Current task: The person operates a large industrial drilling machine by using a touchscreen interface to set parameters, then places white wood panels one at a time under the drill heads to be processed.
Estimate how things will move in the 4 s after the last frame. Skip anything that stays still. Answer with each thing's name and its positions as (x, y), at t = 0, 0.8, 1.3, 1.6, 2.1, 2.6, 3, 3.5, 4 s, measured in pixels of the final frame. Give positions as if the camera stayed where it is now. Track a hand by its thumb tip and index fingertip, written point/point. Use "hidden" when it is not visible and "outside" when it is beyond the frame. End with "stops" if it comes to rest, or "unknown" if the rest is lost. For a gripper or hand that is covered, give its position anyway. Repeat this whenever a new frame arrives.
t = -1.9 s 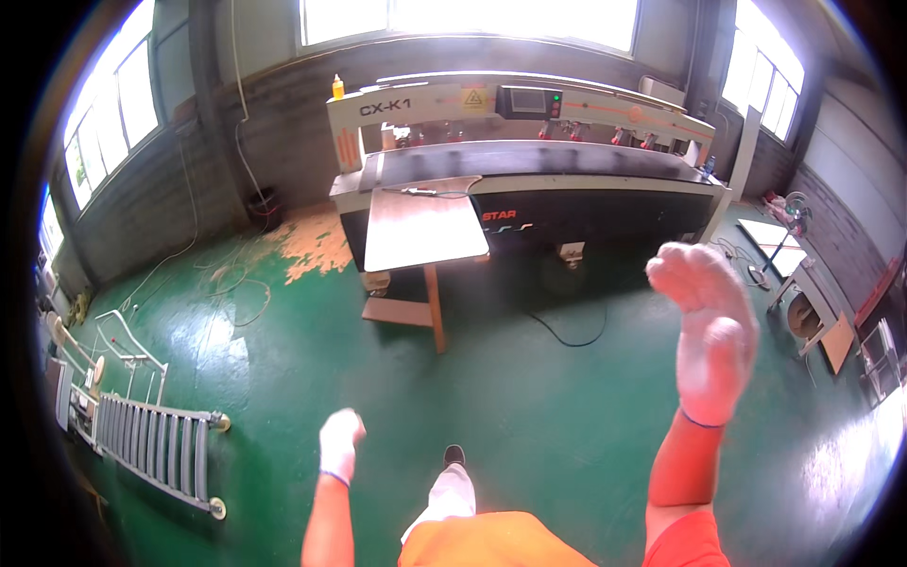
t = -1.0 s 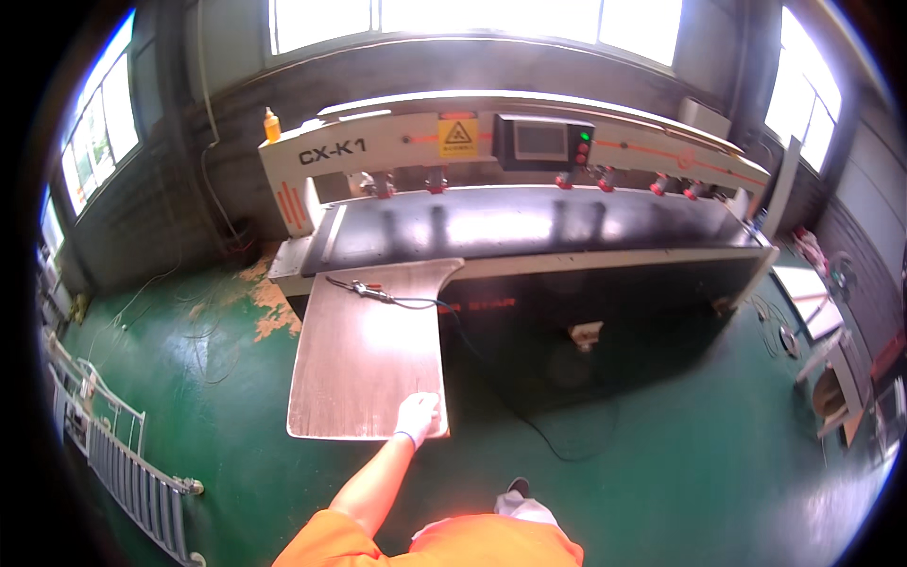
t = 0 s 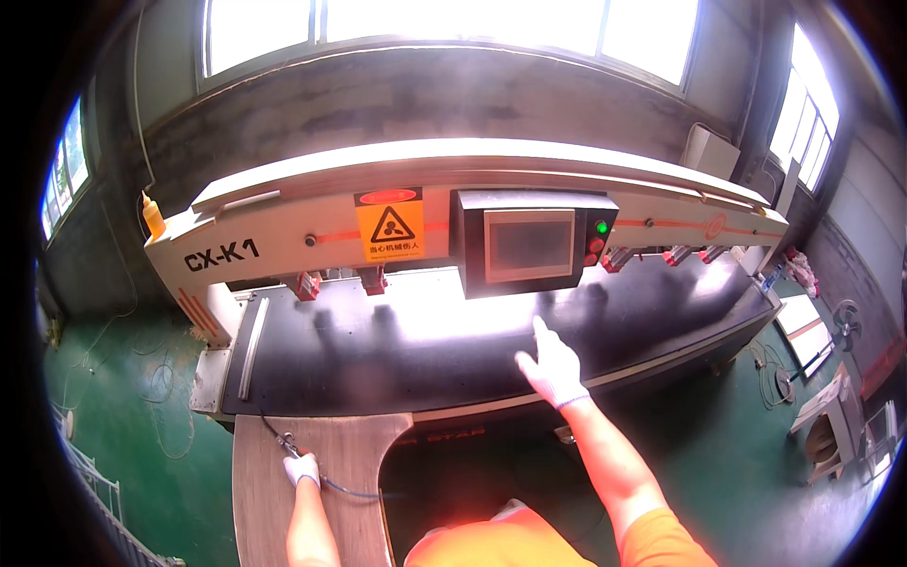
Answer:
air blow gun with hose: (291, 447) (416, 435) (372, 472) (340, 509) (339, 506) (344, 503) (463, 490) outside outside
left hand: (305, 455)/(300, 457) (425, 452)/(431, 454) (389, 480)/(388, 485) (344, 503)/(353, 510) (346, 503)/(354, 510) (350, 501)/(356, 510) (468, 514)/(460, 512) outside outside
right hand: (522, 355)/(541, 319) (533, 286)/(539, 252) (553, 294)/(555, 276) (551, 290)/(555, 267) (551, 296)/(555, 278) (538, 393)/(536, 382) (540, 404)/(538, 392) (506, 380)/(506, 388) (505, 371)/(513, 378)

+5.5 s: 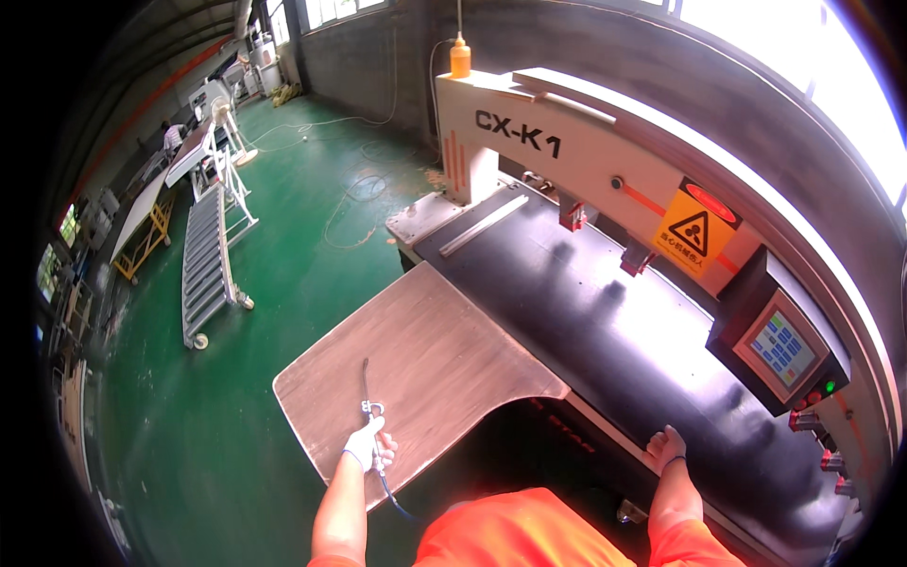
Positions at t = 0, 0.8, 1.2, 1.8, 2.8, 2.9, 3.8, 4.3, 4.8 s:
air blow gun with hose: (371, 414) (370, 414) (371, 415) (370, 416) (371, 418) (371, 418) (363, 411) (391, 429) (449, 484)
left hand: (379, 419)/(383, 441) (379, 420)/(382, 440) (384, 425)/(383, 440) (382, 428)/(383, 440) (379, 427)/(383, 441) (379, 427)/(382, 441) (369, 419)/(368, 433) (392, 449)/(389, 449) (445, 498)/(440, 486)

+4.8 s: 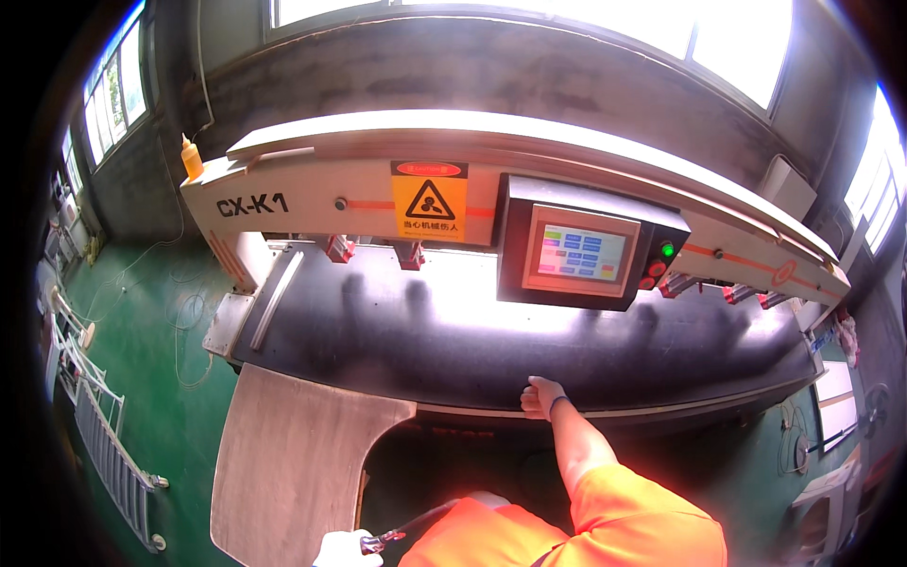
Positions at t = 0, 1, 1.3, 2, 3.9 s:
air blow gun with hose: (376, 543) (361, 528) (298, 520) (294, 534) (401, 548)
left hand: (381, 556)/(371, 548) (346, 539)/(346, 538) (317, 524)/(324, 532) (303, 534)/(314, 542) (408, 531)/(415, 523)
right hand: (527, 378)/(539, 390) (527, 379)/(537, 392) (537, 378)/(542, 390) (530, 378)/(543, 388) (481, 443)/(472, 425)

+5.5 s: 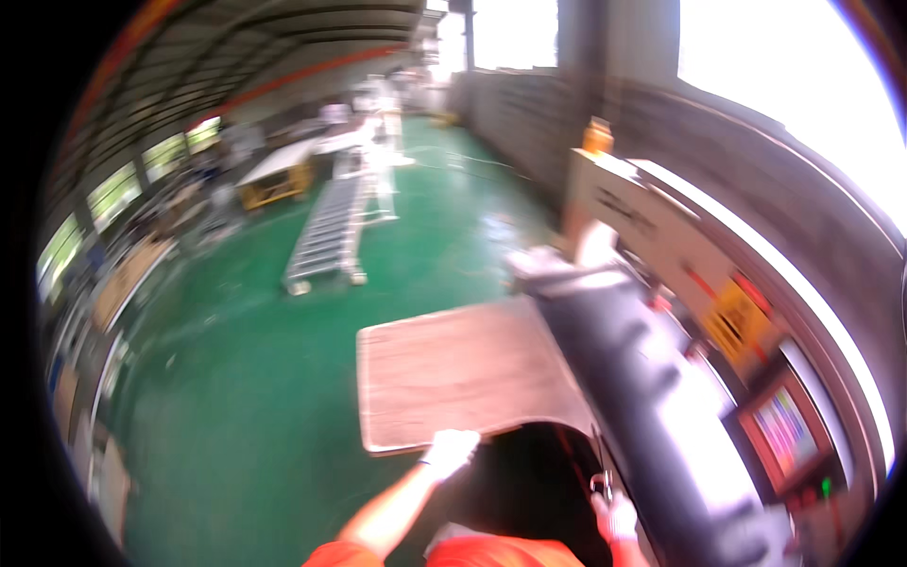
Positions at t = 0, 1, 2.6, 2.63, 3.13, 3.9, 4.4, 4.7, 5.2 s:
air blow gun with hose: (602, 485) (638, 473) (666, 498) stops
left hand: (474, 438)/(471, 448) (444, 440)/(429, 426) stops
right hand: (597, 496)/(609, 500) (627, 486)/(639, 491) (653, 504)/(656, 514) (653, 504)/(657, 514) stops

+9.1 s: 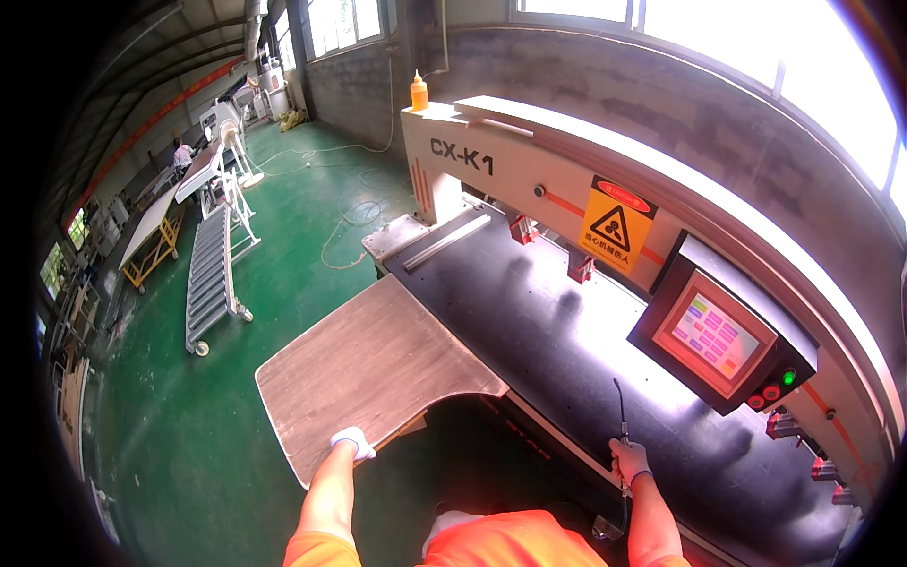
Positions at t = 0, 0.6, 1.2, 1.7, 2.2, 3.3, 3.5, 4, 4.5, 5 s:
air blow gun with hose: (625, 435) (620, 436) (617, 438) (605, 444) (608, 442) (644, 455) (642, 450) (642, 461) (637, 454) (609, 391)
right hand: (615, 441)/(617, 454) (609, 445)/(615, 456) (608, 447)/(613, 459) (597, 458)/(609, 468) (599, 455)/(609, 464) (639, 446)/(628, 462) (636, 443)/(624, 458) (638, 450)/(626, 464) (632, 445)/(620, 457) (605, 407)/(621, 403)

